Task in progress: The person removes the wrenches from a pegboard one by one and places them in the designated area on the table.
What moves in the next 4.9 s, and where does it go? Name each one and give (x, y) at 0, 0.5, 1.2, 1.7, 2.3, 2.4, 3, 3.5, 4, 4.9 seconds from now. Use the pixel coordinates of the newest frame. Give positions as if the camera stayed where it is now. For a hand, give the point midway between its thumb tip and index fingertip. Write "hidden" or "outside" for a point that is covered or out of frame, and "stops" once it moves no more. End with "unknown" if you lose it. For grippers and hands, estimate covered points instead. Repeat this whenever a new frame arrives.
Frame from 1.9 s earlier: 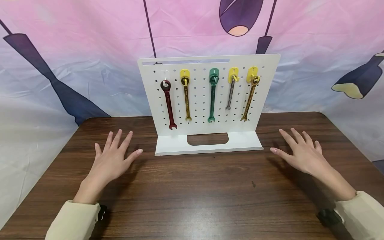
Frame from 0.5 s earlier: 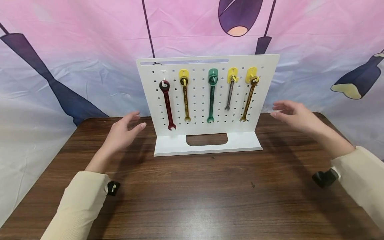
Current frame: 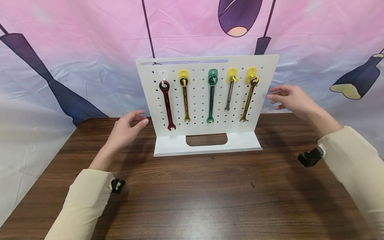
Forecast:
red wrench: (168, 105) (168, 105) (168, 105) (168, 105) (169, 106) (168, 106) (169, 107) (168, 110) (167, 113) (172, 115)
left hand: (141, 115) (144, 112) (154, 103) (158, 101) (160, 101) (161, 101) (162, 102) (162, 105) (161, 104) (167, 106)

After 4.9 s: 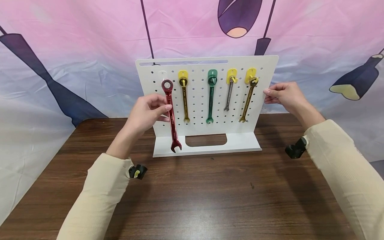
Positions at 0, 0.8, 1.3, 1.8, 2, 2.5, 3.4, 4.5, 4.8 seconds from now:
red wrench: (172, 116) (185, 126) (192, 134) (202, 140) (208, 143) (222, 154) (235, 168) (240, 179) (240, 181)
left hand: (166, 107) (180, 115) (185, 120) (195, 125) (200, 128) (215, 139) (228, 153) (232, 165) (231, 167)

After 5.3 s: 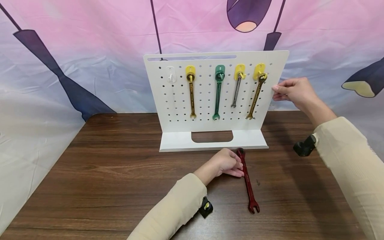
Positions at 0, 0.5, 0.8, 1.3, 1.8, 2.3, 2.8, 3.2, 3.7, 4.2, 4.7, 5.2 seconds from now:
left hand: (238, 166) (236, 162) (234, 158) (228, 148) (216, 134) (206, 124) (196, 114) (189, 105) (183, 94) (185, 88) (189, 90) (189, 94)

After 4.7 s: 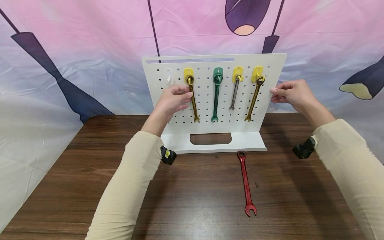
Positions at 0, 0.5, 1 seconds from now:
yellow-gold wrench: (194, 99) (193, 103) (193, 107)

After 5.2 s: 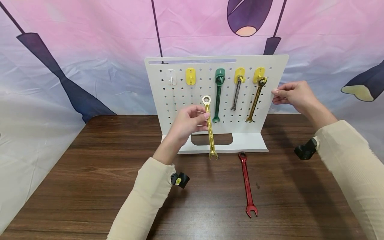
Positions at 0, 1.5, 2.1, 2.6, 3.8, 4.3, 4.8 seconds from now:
yellow-gold wrench: (210, 127) (227, 168) (227, 175) (226, 179) stops
left hand: (205, 115) (222, 154) (222, 161) (220, 165) (218, 153) (214, 141) (210, 133)

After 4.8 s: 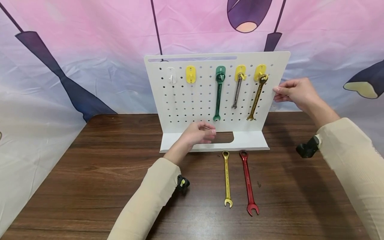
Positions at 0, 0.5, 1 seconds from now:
left hand: (211, 131) (212, 114) (211, 97)

